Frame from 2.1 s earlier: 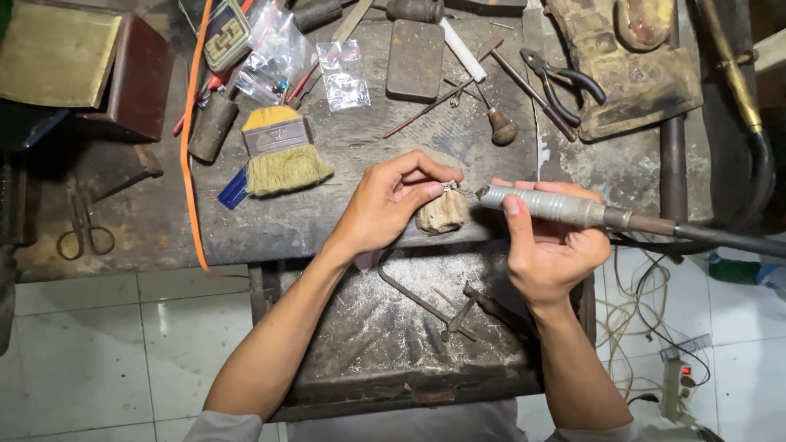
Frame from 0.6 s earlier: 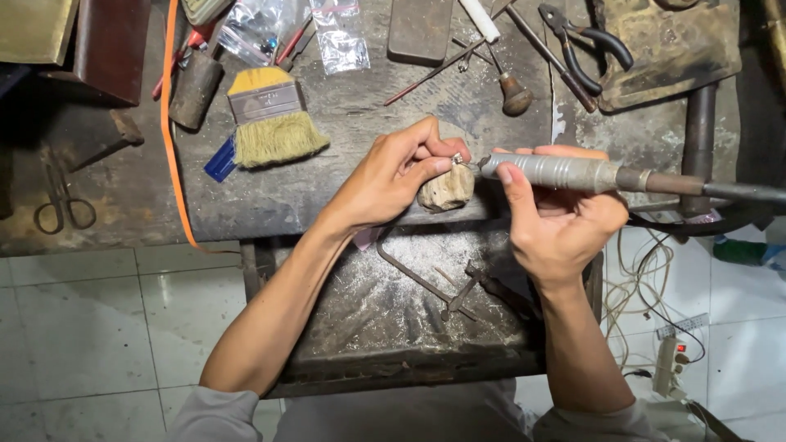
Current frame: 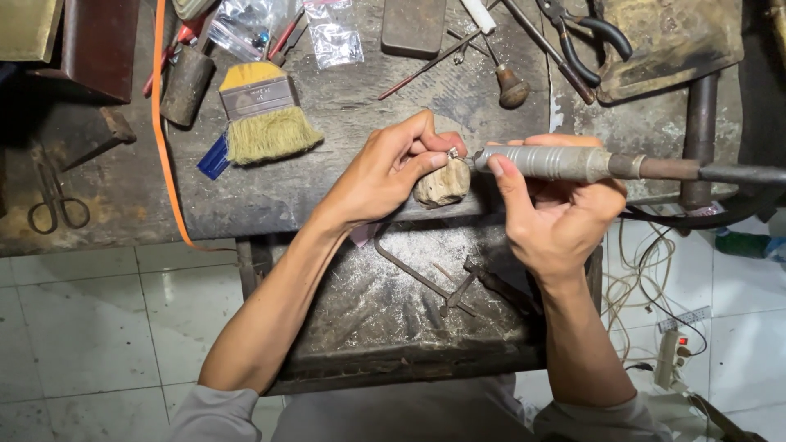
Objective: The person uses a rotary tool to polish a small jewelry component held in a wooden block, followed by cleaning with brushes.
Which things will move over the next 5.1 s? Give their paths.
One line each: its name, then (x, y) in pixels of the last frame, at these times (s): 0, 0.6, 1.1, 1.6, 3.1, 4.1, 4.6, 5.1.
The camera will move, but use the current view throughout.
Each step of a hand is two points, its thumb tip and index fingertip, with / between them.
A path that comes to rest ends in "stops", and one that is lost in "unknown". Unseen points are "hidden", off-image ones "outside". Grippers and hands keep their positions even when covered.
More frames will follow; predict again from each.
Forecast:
gray rotary tool handpiece: (565, 163) (564, 163) (575, 182) (539, 196) (576, 185) (563, 200) (560, 198) (558, 197)
left hand: (446, 160)/(445, 153) (446, 159)/(443, 153) (458, 159)/(432, 131) (459, 165)/(432, 138) (450, 157)/(456, 149) stops
right hand: (493, 153)/(524, 150) (501, 151)/(530, 150) (533, 170)/(550, 168) (484, 189)/(505, 181) (512, 161)/(555, 159) (500, 174)/(540, 171) (494, 174)/(533, 171) (491, 171)/(530, 169)

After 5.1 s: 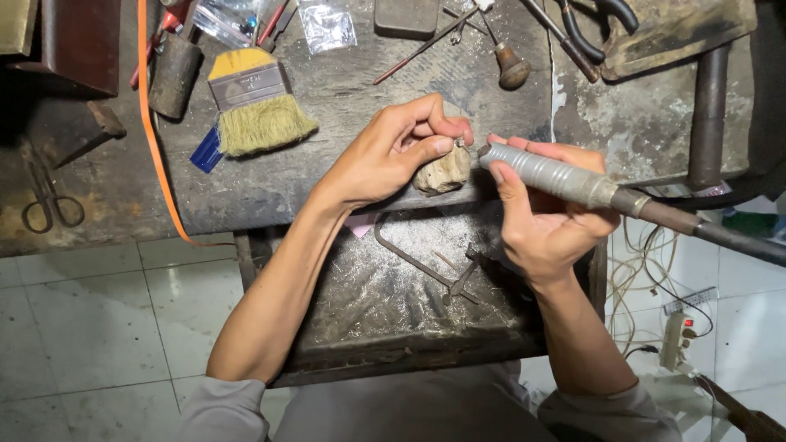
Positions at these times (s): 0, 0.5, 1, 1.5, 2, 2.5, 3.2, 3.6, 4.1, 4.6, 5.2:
gray rotary tool handpiece: (562, 179) (581, 181) (551, 215) (550, 218) (550, 221) (549, 221) (582, 172) (583, 159) (569, 156) (563, 149) (560, 149)
small silver ring: (459, 142) (467, 142) (478, 179) (478, 183) (476, 183) (477, 184) (452, 136) stops
left hand: (453, 143)/(456, 137) (459, 147)/(447, 126) (474, 189)/(457, 169) (473, 191)/(460, 173) (475, 192)/(458, 172) (473, 193)/(459, 174) (448, 138)/(459, 116) (444, 137)/(433, 143) stops
right hand: (493, 155)/(533, 151) (522, 160)/(546, 165) (476, 191)/(512, 199) (476, 194)/(513, 202) (476, 198)/(512, 205) (474, 198)/(510, 205) (520, 155)/(567, 149) (525, 149)/(566, 139) (513, 145)/(556, 136) (497, 140)/(525, 129) (494, 142)/(520, 130)

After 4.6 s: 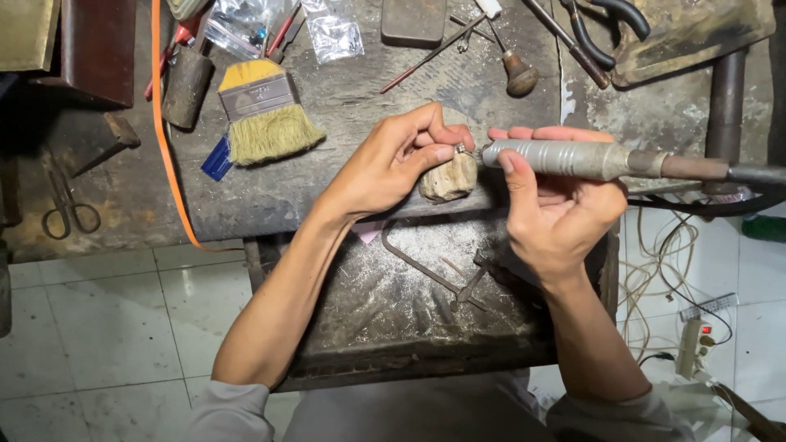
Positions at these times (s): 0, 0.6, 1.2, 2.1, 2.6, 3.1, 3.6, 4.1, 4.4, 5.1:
gray rotary tool handpiece: (571, 158) (568, 159) (622, 166) outside outside (617, 5) (601, 169) (584, 166) (590, 169) (579, 170)
small silver ring: (459, 149) (459, 148) (455, 149) (449, 146) (449, 147) (450, 146) (453, 145) (455, 147) (452, 134) (452, 139)
left hand: (452, 147)/(438, 154) (453, 147)/(439, 154) (449, 147)/(442, 150) (441, 149)/(443, 144) (439, 147)/(442, 146) (440, 146)/(453, 135) (446, 146)/(463, 127) (450, 150)/(454, 143) (449, 150)/(454, 111) (451, 154)/(454, 118)
right hand: (503, 149)/(531, 138) (500, 151)/(527, 139) (568, 148)/(592, 137) outside outside outside (565, 156)/(577, 143) (537, 158)/(557, 145) (545, 157)/(566, 145) (538, 159)/(557, 148)

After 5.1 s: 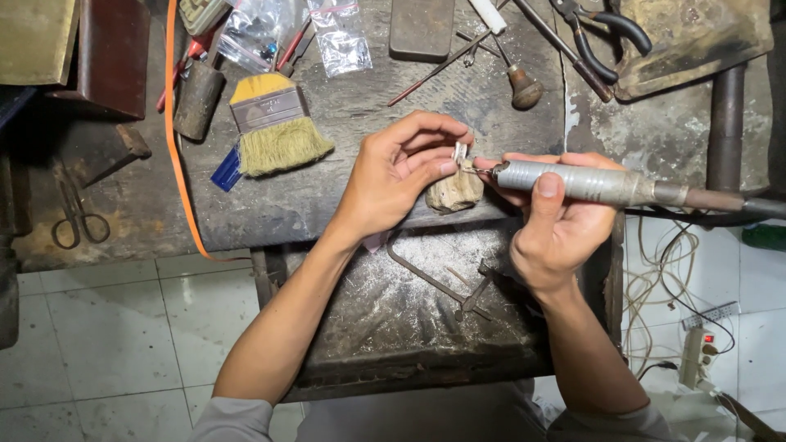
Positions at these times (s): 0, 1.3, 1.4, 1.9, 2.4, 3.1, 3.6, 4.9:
left hand: (460, 167)/(462, 132) (463, 164)/(451, 167) (462, 164)/(452, 167) (462, 164)/(447, 168) (463, 160)/(464, 160) (465, 155)/(477, 142) (460, 141)/(471, 125) (466, 163)/(465, 159)
right hand: (547, 173)/(565, 162) (534, 174)/(559, 165) (529, 176)/(555, 167) (525, 176)/(546, 165) (558, 176)/(572, 169) (551, 173)/(568, 163) (546, 170)/(563, 162) (543, 168)/(563, 160)

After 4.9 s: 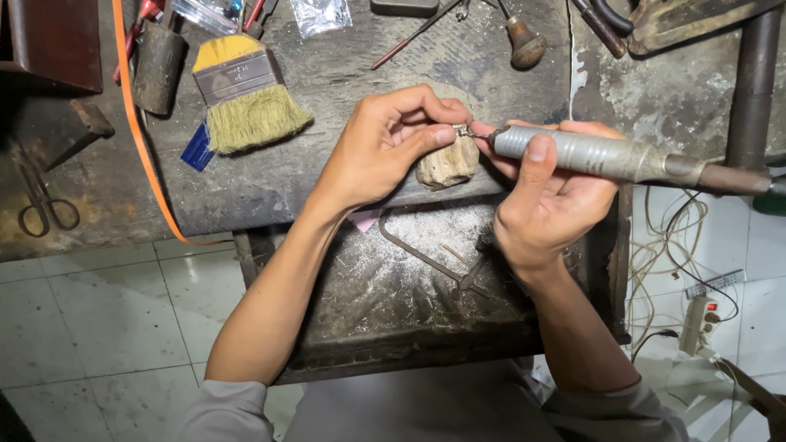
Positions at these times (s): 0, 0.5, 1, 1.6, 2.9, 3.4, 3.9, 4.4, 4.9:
small silver ring: (462, 130) (460, 132) (462, 133) (463, 133) (438, 106) (441, 109) (458, 129) stops
left hand: (456, 133)/(455, 129) (460, 136)/(434, 144) (462, 137)/(432, 142) (462, 137)/(434, 143) (431, 99)/(448, 83) (439, 108)/(451, 86) (451, 138)/(454, 126) (451, 135)/(443, 136) (452, 135)/(435, 138)
right hand: (542, 137)/(565, 127) (524, 142)/(548, 129) (522, 139)/(542, 128) (520, 139)/(538, 130) (549, 143)/(568, 134) (550, 144)/(569, 132) (538, 139)/(560, 131) (528, 137)/(552, 130) (526, 136)/(550, 128)

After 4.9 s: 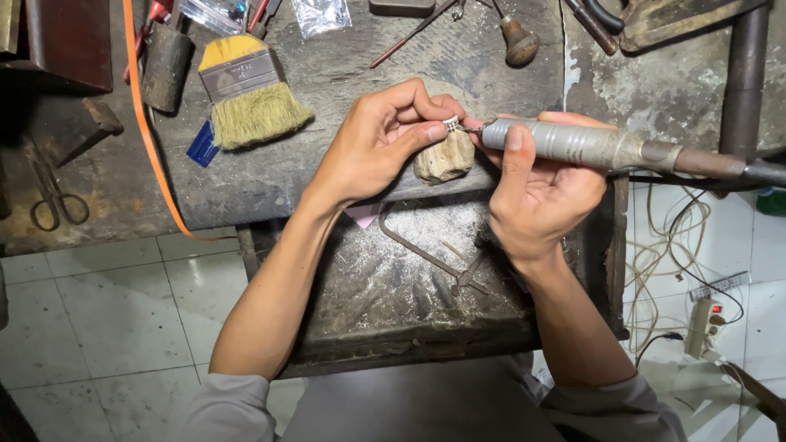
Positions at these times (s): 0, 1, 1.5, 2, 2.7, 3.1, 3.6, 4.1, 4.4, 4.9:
gray rotary tool handpiece: (574, 144) (563, 145) (556, 142) (575, 141) (560, 138) (557, 140) (573, 142) (558, 137) (547, 139) (555, 139)
left hand: (447, 128)/(431, 132) (449, 131)/(425, 136) (447, 132)/(444, 128) (448, 131)/(446, 123) (448, 131)/(444, 125) (450, 130)/(446, 125) (438, 131)/(436, 126) (446, 131)/(443, 125) (443, 130)/(438, 127) (449, 131)/(446, 126)
right hand: (517, 127)/(540, 119) (503, 132)/(527, 120) (500, 126)/(525, 120) (520, 127)/(533, 114) (502, 125)/(520, 121) (494, 130)/(516, 123) (503, 124)/(516, 114) (493, 123)/(517, 119) (481, 130)/(514, 122) (493, 124)/(517, 117)

